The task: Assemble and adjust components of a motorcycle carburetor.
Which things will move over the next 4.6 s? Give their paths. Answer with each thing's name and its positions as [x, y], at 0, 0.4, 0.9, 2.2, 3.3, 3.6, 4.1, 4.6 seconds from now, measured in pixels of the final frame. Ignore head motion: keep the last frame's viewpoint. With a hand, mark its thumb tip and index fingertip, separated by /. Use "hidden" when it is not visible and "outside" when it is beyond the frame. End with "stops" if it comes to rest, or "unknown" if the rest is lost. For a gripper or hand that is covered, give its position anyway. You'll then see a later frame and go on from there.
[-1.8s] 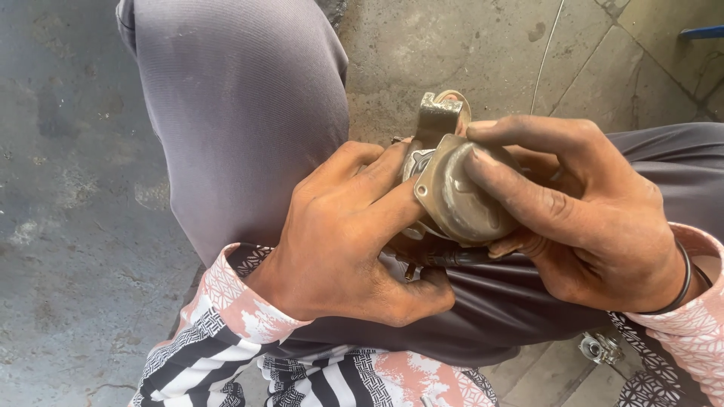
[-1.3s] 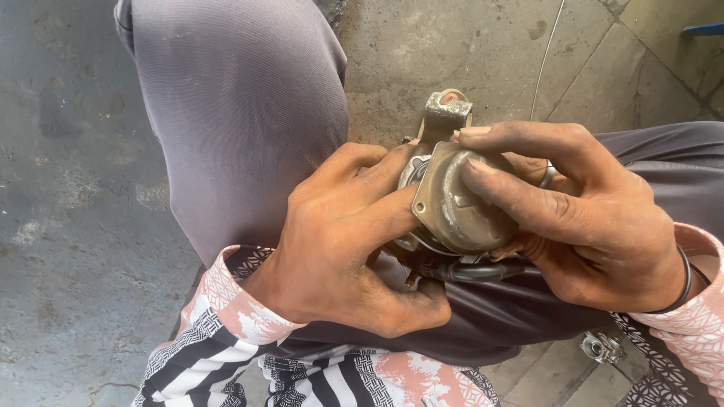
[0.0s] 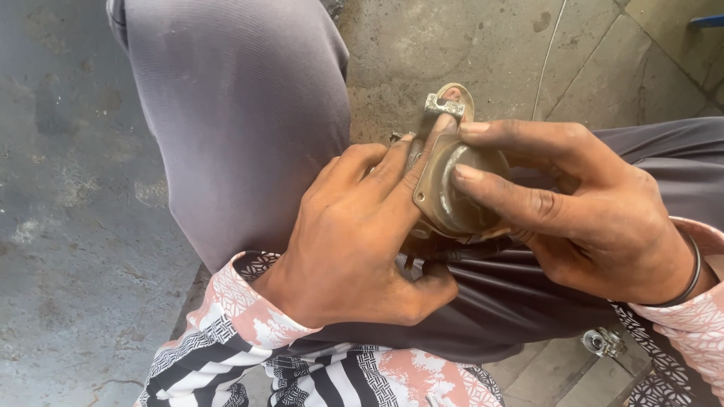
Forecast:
metal carburetor body: [434, 203] [436, 198] [451, 224] [426, 238] [432, 233] stops
round metal carburetor cap: [464, 187] [492, 176] [576, 204] [475, 254] [472, 262] [475, 277] [468, 269] [464, 268]
left hand: [443, 266]/[439, 147] [440, 267]/[452, 149] [440, 307]/[463, 180] [465, 284]/[456, 240] [426, 288]/[430, 254] [415, 302]/[433, 234] [441, 309]/[431, 235] [454, 321]/[443, 249]
right hand: [502, 210]/[464, 188] [513, 212]/[488, 160] [582, 225]/[584, 145] [505, 273]/[479, 243] [521, 264]/[477, 257] [524, 282]/[477, 272] [536, 299]/[469, 274] [528, 300]/[461, 270]

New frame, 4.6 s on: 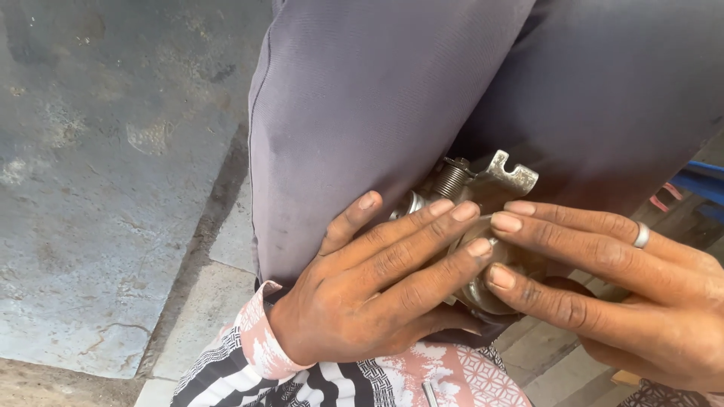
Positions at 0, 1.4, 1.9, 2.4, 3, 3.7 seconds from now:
metal carburetor body: [469, 226] [494, 245] [378, 200] [336, 204] [600, 68] [571, 142]
round metal carburetor cap: [498, 266] [500, 259] [340, 154] [313, 209] [606, 129] [576, 209]
left hand: [480, 324]/[481, 248] [473, 257]/[537, 277] [311, 135]/[307, 106] [322, 224]/[311, 199] [575, 144]/[703, 102] [504, 151]/[721, 264]
right hand: [562, 301]/[494, 269] [546, 282]/[617, 229] outside outside outside [663, 191]/outside

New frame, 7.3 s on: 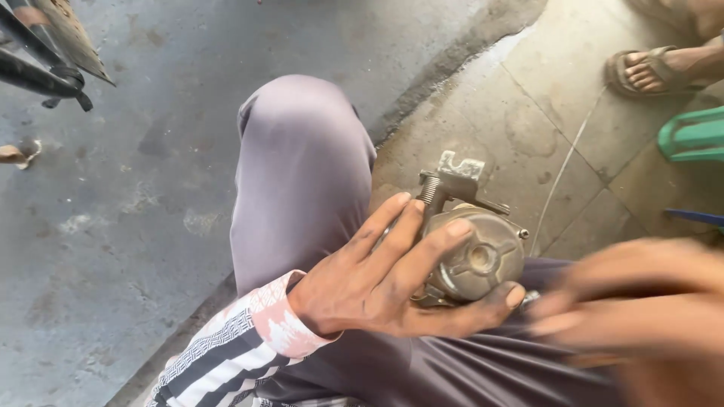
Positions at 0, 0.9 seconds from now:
metal carburetor body: [462, 226] [438, 252]
round metal carburetor cap: [478, 257] [464, 270]
small metal screw: [524, 234] [493, 258]
small metal screw: [531, 296] [445, 302]
left hand: [452, 284]/[511, 296] [439, 306]/[479, 312]
right hand: [631, 316]/[610, 290] [479, 329]/[468, 301]

